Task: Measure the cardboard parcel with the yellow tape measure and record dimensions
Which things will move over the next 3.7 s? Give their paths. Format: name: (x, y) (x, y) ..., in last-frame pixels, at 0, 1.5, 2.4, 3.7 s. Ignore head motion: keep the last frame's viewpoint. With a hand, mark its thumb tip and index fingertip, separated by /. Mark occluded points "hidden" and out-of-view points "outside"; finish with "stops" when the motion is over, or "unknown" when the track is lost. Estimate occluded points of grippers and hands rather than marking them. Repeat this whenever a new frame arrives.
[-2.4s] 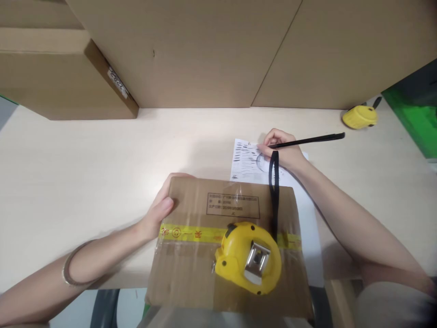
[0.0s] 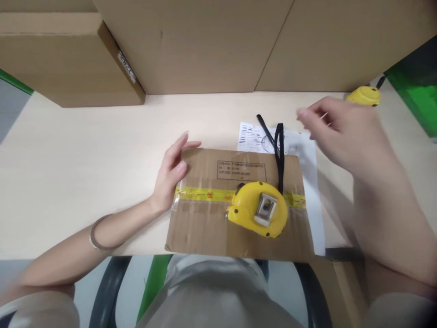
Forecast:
yellow tape measure with black strap: (259, 209) (188, 186) (333, 190) (284, 122)
left hand: (184, 163)/(191, 140) (159, 159)/(201, 163) (187, 182)/(201, 159) (268, 288)/(291, 251)
right hand: (296, 113)/(298, 128) (181, 200)/(164, 176) (301, 210)/(305, 187) (281, 135)/(262, 126)

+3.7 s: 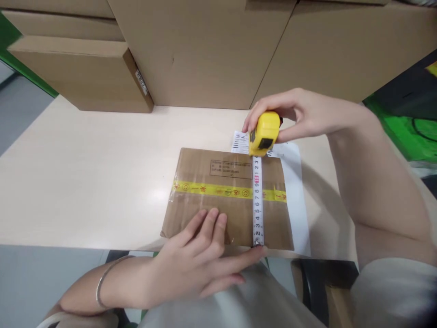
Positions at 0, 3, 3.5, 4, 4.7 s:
yellow tape measure with black strap: (264, 133) hidden (248, 193) (226, 217) (226, 217)
black pen: (257, 140) (257, 140) (257, 140) (257, 140) (308, 146)

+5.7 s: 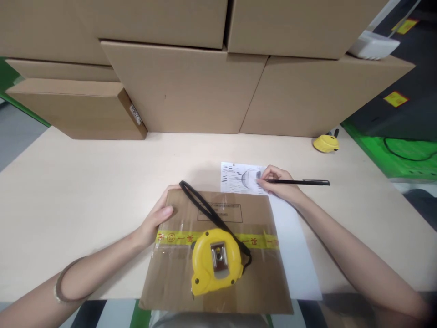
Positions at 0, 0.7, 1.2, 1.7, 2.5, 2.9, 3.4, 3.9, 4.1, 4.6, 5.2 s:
small cardboard parcel with yellow tape: (217, 248) (214, 246) (216, 245) (217, 243) (219, 243) (219, 244) (224, 245) (227, 239) (228, 238) (227, 239) (224, 234)
yellow tape measure with black strap: (216, 261) (216, 261) (216, 261) (216, 261) (216, 261) (216, 261) (216, 260) (221, 221) (218, 199) (166, 231) (211, 245)
black pen: (295, 182) (309, 178) (310, 178) (306, 180) (286, 193) (264, 185) stops
left hand: (174, 205)/(186, 191) (172, 204)/(186, 191) (172, 203)/(186, 195) (171, 203)/(186, 195) (171, 204)/(185, 195) (160, 199)/(181, 184) (149, 206)/(185, 201) (174, 227)/(185, 204) (175, 225)/(186, 207) (145, 196)/(181, 206) (147, 200)/(184, 207)
right hand: (253, 181)/(264, 181) (264, 179)/(278, 178) (265, 173)/(277, 173) (265, 174)/(274, 173) (268, 173)/(265, 174) (276, 168)/(272, 159) (221, 284)/(210, 220) (208, 256)/(217, 193) (210, 218)/(203, 168) (161, 249)/(140, 234) (202, 254)/(180, 230)

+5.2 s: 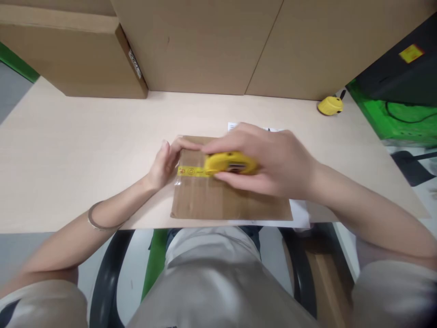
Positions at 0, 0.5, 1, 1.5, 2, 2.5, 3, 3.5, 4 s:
yellow tape measure with black strap: (231, 164) (255, 167) (312, 171) (206, 166) (292, 215) (269, 179) (251, 119) (258, 180) (327, 151)
left hand: (165, 138)/(198, 150) (188, 167)/(198, 151) (188, 162)/(196, 150) (166, 143)/(195, 153) (226, 260)/(245, 225) (242, 252)/(260, 228) (243, 244)/(260, 221) (241, 244)/(265, 228) (160, 160)/(164, 140)
right hand: (221, 174)/(202, 153) (249, 174)/(231, 163) (305, 181)/(288, 167) (204, 172)/(179, 163) (283, 221)/(276, 224) (279, 184)/(261, 196) (264, 121)/(240, 130) (270, 180)/(250, 196) (312, 157)/(311, 154)

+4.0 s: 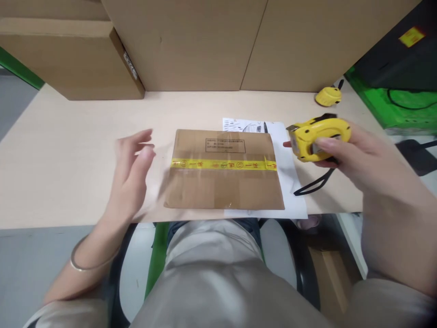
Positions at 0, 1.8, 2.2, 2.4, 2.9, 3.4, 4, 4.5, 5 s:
small cardboard parcel with yellow tape: (224, 169) (231, 159) (231, 159) (232, 158) (220, 177) (219, 171) (217, 176) stops
yellow tape measure with black strap: (320, 138) hidden hidden (211, 123) (224, 135) (220, 166) stops
black pen: (266, 128) (266, 128) (266, 128) (266, 128) (266, 128) (266, 128) (279, 127) (311, 114) (297, 135)
left hand: (151, 152)/(157, 135) (185, 196)/(173, 141) (183, 199)/(169, 139) (184, 200)/(144, 119) (164, 135)/(186, 143) (182, 142)/(187, 141) (180, 140)/(179, 141) (177, 141)/(179, 141) (178, 144)/(182, 141)

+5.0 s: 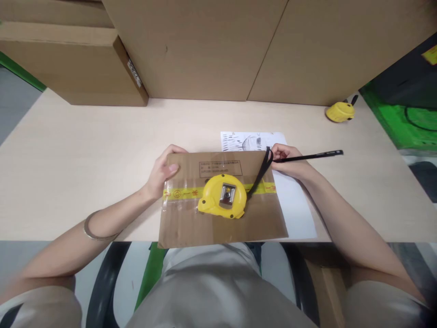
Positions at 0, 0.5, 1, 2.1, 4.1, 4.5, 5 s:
yellow tape measure with black strap: (224, 196) (224, 196) (224, 196) (224, 196) (223, 194) (171, 185) (297, 184)
black pen: (307, 157) (312, 154) (313, 154) (313, 153) (267, 143) stops
left hand: (180, 165)/(184, 158) (179, 166)/(185, 158) (179, 166)/(186, 159) (179, 169)/(190, 159) (162, 154)/(189, 167) (159, 150)/(185, 163) (181, 193)/(192, 167)
right hand: (260, 166)/(273, 159) (260, 168)/(273, 163) (263, 164)/(278, 166) (263, 167)/(279, 171) (223, 210)/(220, 174) (158, 202)/(149, 176) (279, 199)/(275, 178)

